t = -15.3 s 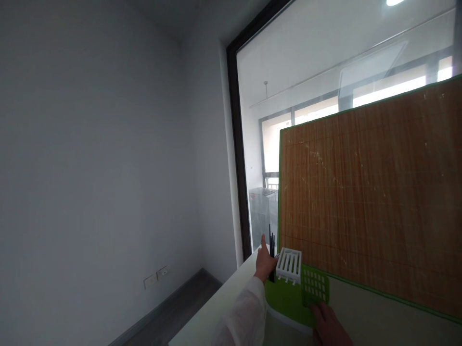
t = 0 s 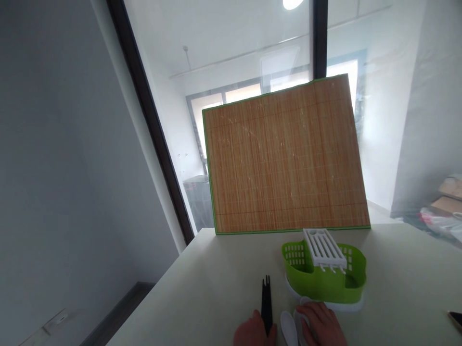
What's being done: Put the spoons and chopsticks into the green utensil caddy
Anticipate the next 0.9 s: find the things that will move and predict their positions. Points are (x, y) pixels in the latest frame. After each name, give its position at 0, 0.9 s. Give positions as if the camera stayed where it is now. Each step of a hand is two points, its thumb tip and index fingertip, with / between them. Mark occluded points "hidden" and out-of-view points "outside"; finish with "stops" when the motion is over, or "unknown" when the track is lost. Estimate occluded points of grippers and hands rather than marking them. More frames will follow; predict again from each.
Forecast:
left hand: (269, 327)/(258, 321) (261, 321)/(264, 319)

